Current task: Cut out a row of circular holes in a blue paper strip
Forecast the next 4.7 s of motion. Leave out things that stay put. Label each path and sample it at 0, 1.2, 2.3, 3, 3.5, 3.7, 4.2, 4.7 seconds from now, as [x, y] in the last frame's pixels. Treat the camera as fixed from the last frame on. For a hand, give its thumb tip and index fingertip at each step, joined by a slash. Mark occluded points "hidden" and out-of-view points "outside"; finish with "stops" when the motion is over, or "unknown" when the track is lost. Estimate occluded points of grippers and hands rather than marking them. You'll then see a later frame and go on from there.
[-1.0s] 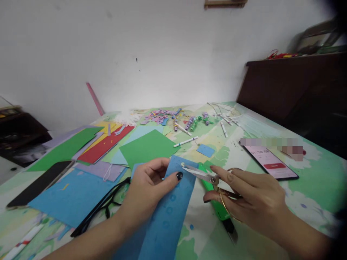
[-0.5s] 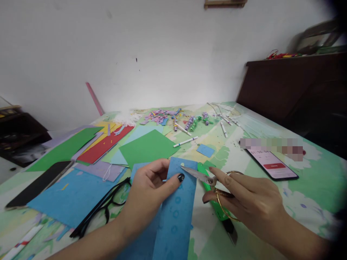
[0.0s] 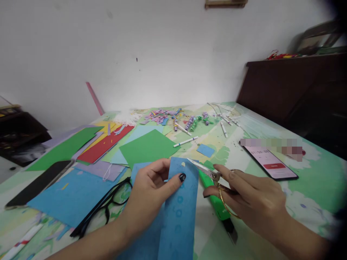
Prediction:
blue paper strip with drawn circles: [179, 211] [181, 211] [189, 212] [202, 213] [210, 208] [211, 210] stops
gold-handled scissors: [216, 178] [214, 180] [218, 158] stops
green utility knife: [218, 204] [218, 204] [215, 199] [221, 152] [221, 159] [225, 157] [226, 163] [229, 164]
left hand: [186, 175]/[184, 171] [190, 174]/[186, 171] [182, 170]/[181, 168] [186, 173]/[186, 173] [188, 179]/[187, 175] [191, 184]/[189, 179] [197, 248]/[197, 227] [194, 200]/[191, 201]
right hand: [209, 188]/[216, 169] [210, 188]/[213, 170] [208, 203]/[224, 199] [218, 156]/[219, 163] [211, 172]/[209, 161] [211, 170]/[207, 157] [211, 167]/[206, 160] [211, 169]/[209, 160]

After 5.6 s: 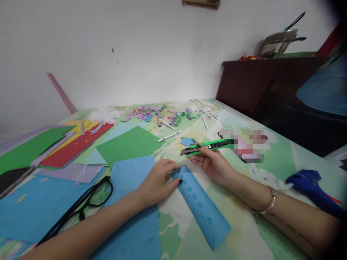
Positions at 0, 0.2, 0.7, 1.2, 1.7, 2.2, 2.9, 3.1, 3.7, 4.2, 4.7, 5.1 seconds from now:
blue paper strip with drawn circles: [200, 203] [206, 209] [204, 211] [204, 207] [204, 207] [203, 207] [203, 207] [203, 207] [204, 209] [203, 208] [203, 207] [198, 198]
green utility knife: [208, 147] [215, 151] [218, 159] [217, 158] [217, 157] [221, 161] [222, 162] [221, 161] [222, 162] [223, 162] [223, 163] [227, 165]
left hand: [180, 178]/[183, 169] [183, 193]/[190, 185] [198, 233]/[197, 205] [185, 215]/[194, 206] [188, 213]/[193, 203] [188, 214]/[193, 202] [185, 211]/[193, 204] [185, 211]/[193, 203] [186, 214]/[193, 206] [187, 214]/[193, 205] [186, 215]/[193, 204] [174, 177]/[178, 174]
right hand: [197, 147]/[195, 148] [194, 158]/[195, 150] [187, 175]/[188, 175] [191, 176]/[184, 176] [190, 178]/[183, 177] [190, 181]/[184, 180] [192, 182]/[185, 180] stops

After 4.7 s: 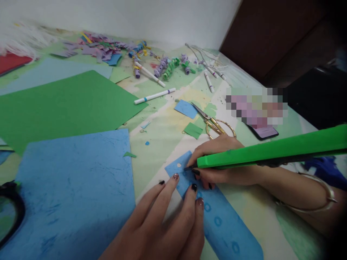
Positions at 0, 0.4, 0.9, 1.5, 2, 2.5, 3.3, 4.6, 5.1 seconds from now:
blue paper strip with drawn circles: [213, 210] [217, 212] [218, 212] [221, 214] [219, 213] [219, 213] [220, 210] [215, 195] [215, 197]
green utility knife: [268, 150] [274, 155] [282, 160] [275, 152] [268, 153] [271, 155] [268, 158] [275, 156] [273, 157]
left hand: [191, 235]/[199, 209] [170, 172]/[174, 165] [170, 160]/[178, 162] [177, 162]/[179, 162] [176, 163]/[183, 164] [177, 163]/[184, 165] [175, 167]/[183, 167] [177, 163]/[179, 162] [174, 164]/[178, 162]
right hand: [198, 173]/[189, 173] [197, 175]/[187, 173] [201, 181]/[190, 178] [198, 180]/[190, 177] [199, 179]/[194, 183] [197, 179]/[192, 183] [196, 179]/[193, 183] [196, 179]/[190, 182] [199, 179]/[196, 186]

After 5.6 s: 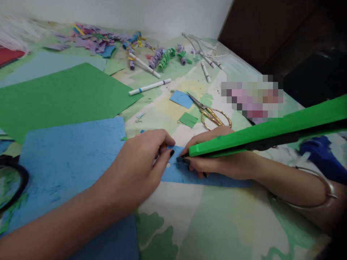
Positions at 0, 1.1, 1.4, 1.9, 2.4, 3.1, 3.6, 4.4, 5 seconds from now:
blue paper strip with drawn circles: [208, 178] [206, 180] [206, 180] [182, 170] [180, 171] [180, 170] [180, 170] [192, 172] [178, 187]
green utility knife: [265, 134] [261, 138] [264, 144] [263, 141] [262, 143] [266, 138] [265, 154] [273, 214] [277, 182]
left hand: [170, 150]/[173, 150] [169, 151]/[172, 150] [170, 151]/[172, 152] [168, 156]/[167, 156] [169, 155]/[168, 157] [168, 156]/[168, 158] [169, 154]/[167, 158] [156, 190]/[162, 195] [169, 182]/[168, 165]
right hand: [191, 162]/[185, 167] [190, 164]/[187, 168] [189, 162]/[184, 166] [187, 162]/[186, 163] [190, 162]/[186, 164] [189, 164]/[190, 169] [187, 162]/[190, 167] [190, 206]/[179, 203] [181, 218]/[178, 216]

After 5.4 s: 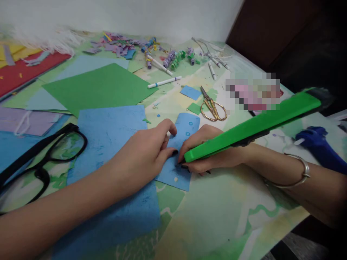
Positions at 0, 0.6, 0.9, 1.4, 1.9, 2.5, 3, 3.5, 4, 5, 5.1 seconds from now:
blue paper strip with drawn circles: [180, 149] [179, 150] [179, 150] [179, 150] [177, 146] [177, 137] [177, 138] [174, 138] [172, 140] [164, 164] [164, 164]
green utility knife: [253, 129] [242, 132] [241, 133] [244, 136] [245, 144] [245, 142] [244, 141] [249, 144] [248, 147] [248, 138] [247, 136]
left hand: [172, 149]/[175, 138] [170, 157]/[176, 138] [170, 158]/[175, 138] [171, 157]/[176, 138] [172, 154]/[181, 145] [173, 154]/[188, 151] [173, 155]/[189, 153] [172, 154]/[186, 148] [169, 155]/[185, 150] [177, 167]/[182, 152] [175, 168]/[181, 154]
right hand: [188, 168]/[185, 171] [188, 167]/[186, 170] [188, 168]/[185, 169] [188, 166]/[184, 168] [190, 165]/[184, 165] [192, 163]/[186, 166] [194, 163]/[188, 166] [192, 161]/[185, 162] [193, 160]/[185, 162] [192, 163]/[185, 161] [192, 163]/[186, 162]

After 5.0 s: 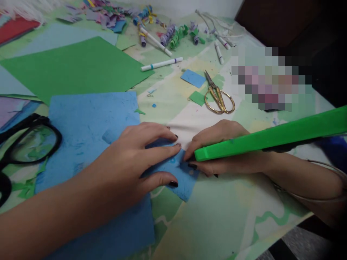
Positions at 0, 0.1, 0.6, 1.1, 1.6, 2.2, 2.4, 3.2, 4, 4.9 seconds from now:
blue paper strip with drawn circles: [160, 166] [160, 166] [161, 166] [155, 168] [157, 162] [162, 189] [162, 188] [164, 202] [168, 199] [179, 207]
green utility knife: [269, 138] [268, 136] [265, 137] [269, 141] [266, 145] [271, 151] [267, 146] [272, 146] [267, 151] [269, 155]
left hand: [175, 171]/[181, 152] [172, 171]/[180, 153] [171, 172]/[180, 154] [174, 175]/[162, 150] [170, 163]/[163, 152] [172, 159]/[156, 163] [172, 160]/[156, 164] [170, 162]/[153, 176] [173, 155]/[164, 168] [174, 157]/[165, 175]
right hand: [193, 165]/[186, 163] [193, 165]/[186, 164] [194, 160]/[187, 163] [193, 161]/[187, 163] [195, 159]/[188, 161] [195, 159]/[186, 163] [196, 159]/[187, 162] [195, 159]/[189, 162] [198, 158]/[193, 161] [194, 159]/[195, 163]

